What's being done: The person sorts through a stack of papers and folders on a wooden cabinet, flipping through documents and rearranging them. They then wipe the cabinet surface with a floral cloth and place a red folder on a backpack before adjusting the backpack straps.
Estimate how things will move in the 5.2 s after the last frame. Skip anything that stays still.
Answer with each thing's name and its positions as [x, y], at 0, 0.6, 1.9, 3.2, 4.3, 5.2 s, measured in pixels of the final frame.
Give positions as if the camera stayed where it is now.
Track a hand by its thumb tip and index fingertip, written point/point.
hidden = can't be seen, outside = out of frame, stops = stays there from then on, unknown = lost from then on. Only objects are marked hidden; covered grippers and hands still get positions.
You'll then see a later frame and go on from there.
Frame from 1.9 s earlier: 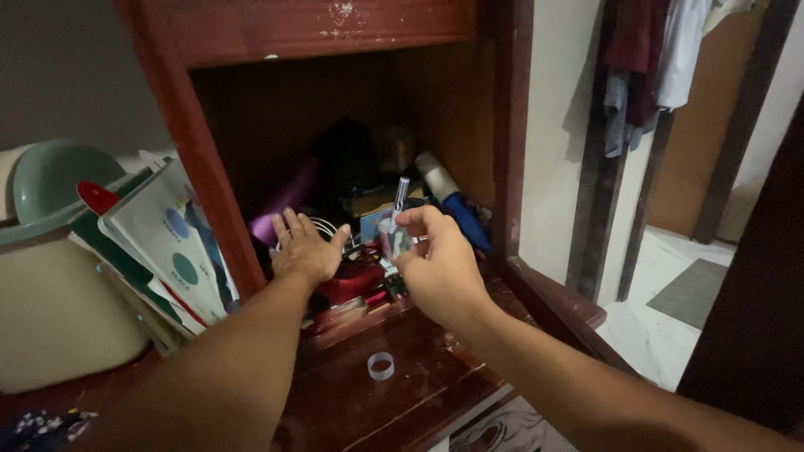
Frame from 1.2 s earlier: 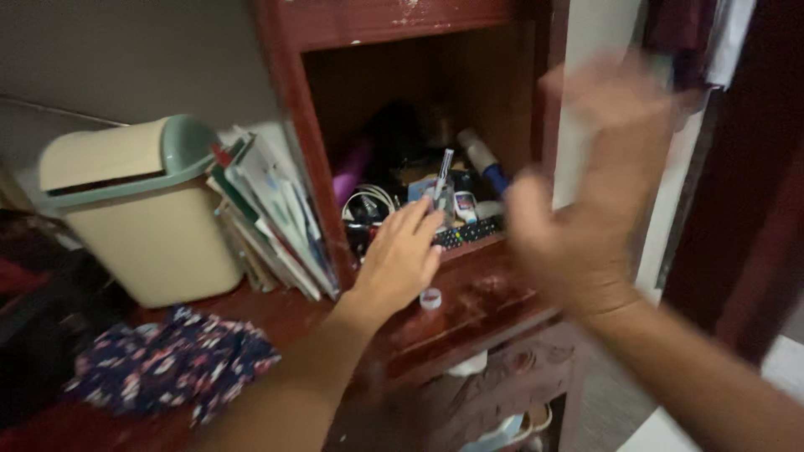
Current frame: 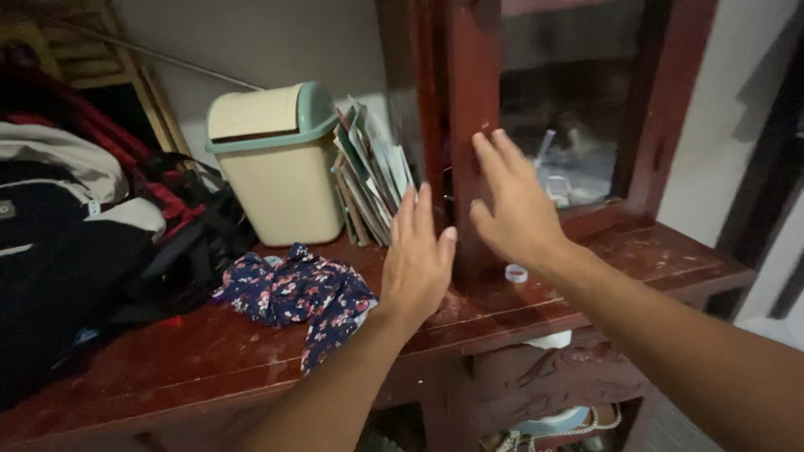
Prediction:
glass cabinet door with red frame: [565, 107] [526, 126] stops
small folded white paper: hidden [410, 180] [390, 182] [297, 268] [243, 311] [275, 304]
folded printed white form: hidden hidden hidden [377, 187] [305, 261] [276, 255]
large white card with colored circles: [387, 169] [387, 169] [344, 160] hidden hidden hidden
left hand: [449, 231]/[420, 187] [413, 238]/[405, 196] [348, 183]/[350, 211] [261, 228]/[279, 242] [256, 235]/[285, 263] [260, 255]/[268, 243]
right hand: [478, 208]/[482, 135] [432, 208]/[434, 153] [398, 205]/[410, 189] [386, 232]/[380, 218] [300, 254]/[310, 228] [306, 268]/[295, 262]

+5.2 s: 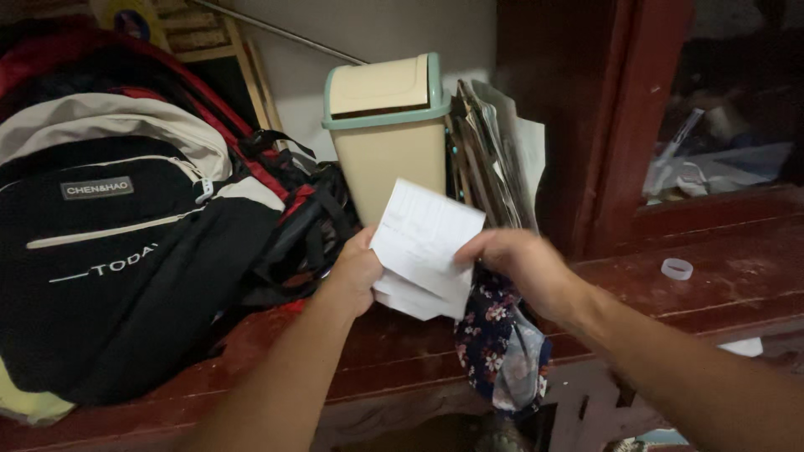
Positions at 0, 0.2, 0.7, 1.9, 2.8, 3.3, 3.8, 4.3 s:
small folded white paper: [415, 291] [433, 302] [483, 226] hidden hidden hidden hidden hidden
folded printed white form: [427, 239] [453, 239] [488, 208] [501, 171] [599, 114] [568, 131] [520, 134] [526, 189]
large white card with colored circles: hidden hidden hidden [473, 134] [452, 111] stops
blue notebook with papers: hidden hidden hidden [505, 159] [526, 172] [505, 163] [508, 173] [511, 183]
left hand: [403, 238]/[404, 226] [412, 228]/[427, 221] [437, 200]/[428, 189] [476, 183]/[474, 155] [576, 220]/[583, 165] [539, 254]/[520, 188] [548, 238]/[536, 176] [554, 239]/[506, 164]
right hand: [480, 254]/[455, 247] [476, 222]/[474, 209] [519, 232]/[521, 208] [510, 198]/[512, 202] [602, 175]/[592, 123] [615, 152]/[607, 108] [536, 188]/[519, 148] [542, 172]/[559, 110]

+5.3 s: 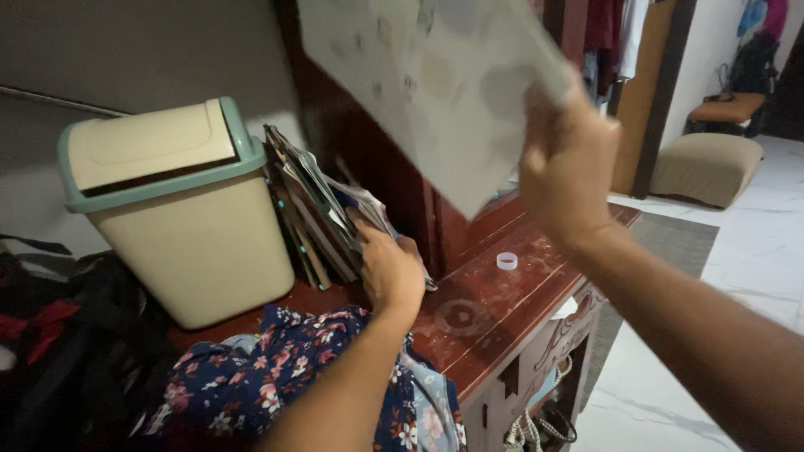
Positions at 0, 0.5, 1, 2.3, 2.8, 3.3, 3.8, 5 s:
large white card with colored circles: [433, 82] [372, 150] [419, 258] stops
blue notebook with papers: [367, 213] [371, 193] [369, 216] [406, 211] [460, 94] [390, 151] [402, 154] [409, 143]
red and white cardboard mascot hat: hidden hidden hidden [340, 170] [352, 167] [331, 178] [332, 189] [349, 205]
left hand: [402, 235]/[343, 207] [416, 230]/[391, 193] [374, 248]/[366, 210] [385, 235]/[380, 205] [386, 256]/[388, 211] [398, 247]/[375, 226] [399, 239]/[386, 230] [419, 267]/[365, 227]
right hand: [535, 98]/[522, 80] [420, 211]/[442, 248] [391, 238]/[414, 181] [422, 230]/[418, 225] [485, 167]/[477, 174] [447, 197]/[447, 194] [451, 195]/[454, 193] [467, 179]/[464, 159]

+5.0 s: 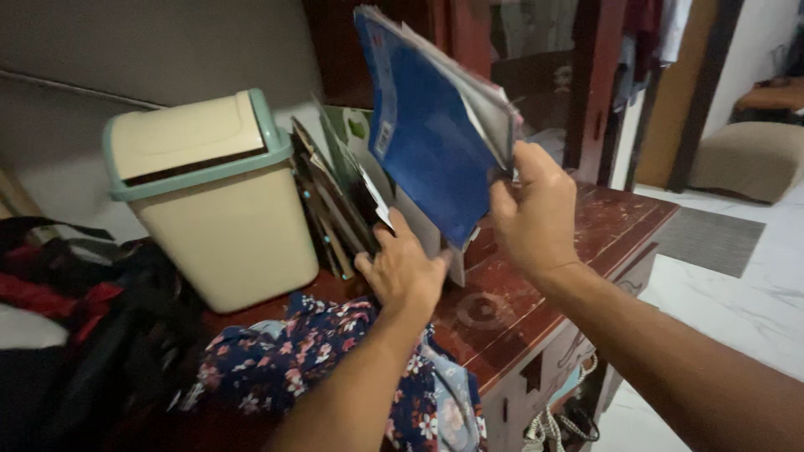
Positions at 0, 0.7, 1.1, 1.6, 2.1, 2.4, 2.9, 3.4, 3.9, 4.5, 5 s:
blue notebook with papers: [437, 132] [481, 88] [498, 88] [430, 147] [455, 153] [395, 177] [368, 177] [335, 179] stops
red and white cardboard mascot hat: [374, 195] [372, 205] [373, 185] [355, 207] [289, 210] [302, 198] [332, 243] [389, 233] [394, 241] [427, 244] [369, 267]
creased white worksheet: hidden hidden hidden hidden hidden hidden hidden [322, 228] [363, 236] [420, 228] [435, 240]
left hand: [444, 257]/[390, 217] [385, 227]/[356, 204] [376, 205]/[362, 202] [365, 229]/[361, 228] [269, 246]/[262, 231] [283, 229]/[274, 210] [307, 303]/[319, 266] [351, 276]/[265, 235] [371, 260]/[366, 279] [431, 268]/[418, 275] [373, 290]/[333, 256]
right hand: [496, 168]/[494, 148] [517, 141]/[524, 119] [531, 160]/[537, 146] [504, 186]/[508, 176] [512, 212]/[513, 209] [451, 232]/[453, 213] [373, 202]/[374, 221] [462, 233]/[474, 214] [389, 246]/[409, 235] [427, 244]/[446, 261] [466, 218]/[470, 228]

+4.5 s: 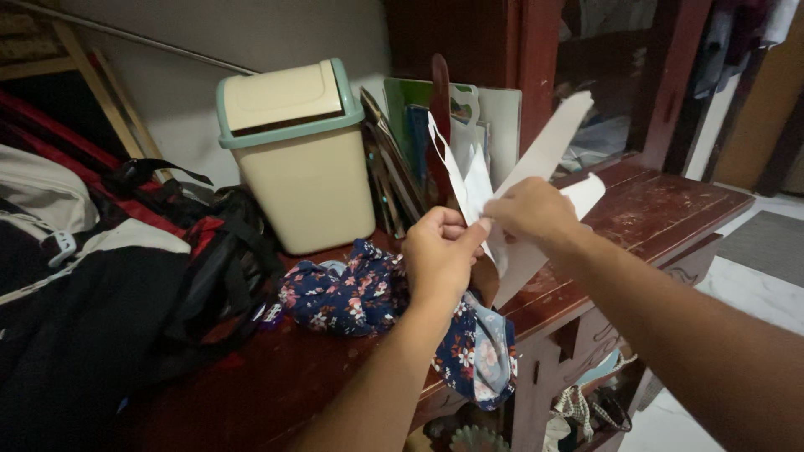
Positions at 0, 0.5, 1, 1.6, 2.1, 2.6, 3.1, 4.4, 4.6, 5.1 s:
red and white cardboard mascot hat: [484, 201] [428, 216] [425, 200] [436, 204] [438, 204] [400, 213] [317, 222] [275, 235] [238, 227] outside
creased white worksheet: [477, 188] [489, 205] [482, 202] [469, 210] [472, 211] [412, 195] [337, 175] [318, 86] [370, 84] [390, 194]
left hand: [485, 222]/[472, 228] [431, 237]/[399, 204] [483, 208]/[448, 196] [377, 221]/[384, 205] [402, 227]/[391, 210] [425, 220]/[393, 202] [290, 196]/[312, 186] [203, 256]/[198, 242] [130, 253]/[111, 243] outside
right hand: [482, 204]/[497, 225] [521, 186]/[524, 197] [511, 206]/[505, 200] [538, 197]/[542, 191] [549, 205]/[639, 163] [407, 264]/[414, 212] [370, 256]/[392, 206] [350, 128]/[357, 133] [378, 145]/[375, 146] [443, 225]/[443, 214]

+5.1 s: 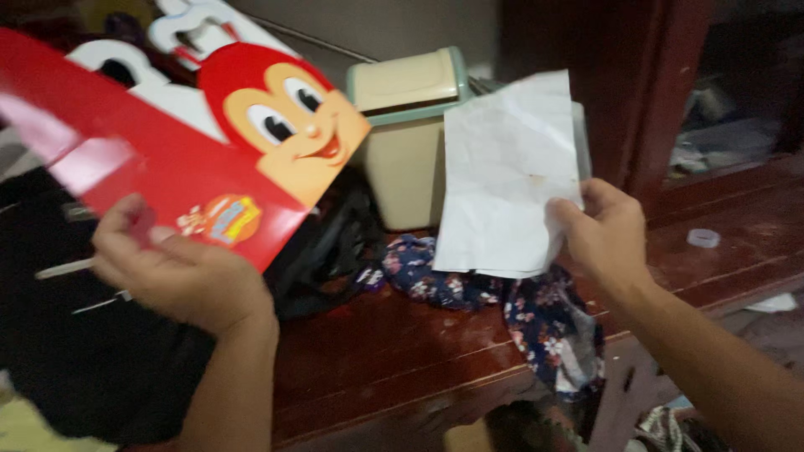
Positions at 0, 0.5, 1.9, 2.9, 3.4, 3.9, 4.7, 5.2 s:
red and white cardboard mascot hat: [207, 144] [263, 155] [363, 185] stops
creased white worksheet: [509, 176] [547, 165] [661, 97] [638, 95] [563, 104] [537, 132] hidden hidden
green and white folder: hidden hidden [540, 109] [543, 95] [540, 98] [537, 102] [550, 119] [562, 95]
left hand: [160, 237]/[128, 205] [330, 233]/[300, 194] [566, 160]/[538, 121] [574, 156]/[554, 142] [580, 174]/[564, 124] [554, 189]/[542, 145] [548, 195]/[538, 167] [554, 156]/[556, 131]
right hand: [562, 210]/[560, 200] [589, 204]/[593, 205] [693, 143]/[690, 151] [686, 138]/[687, 145] [590, 123]/[598, 119] [567, 159]/[565, 147] [567, 105]/[568, 117] [595, 121]/[593, 123]

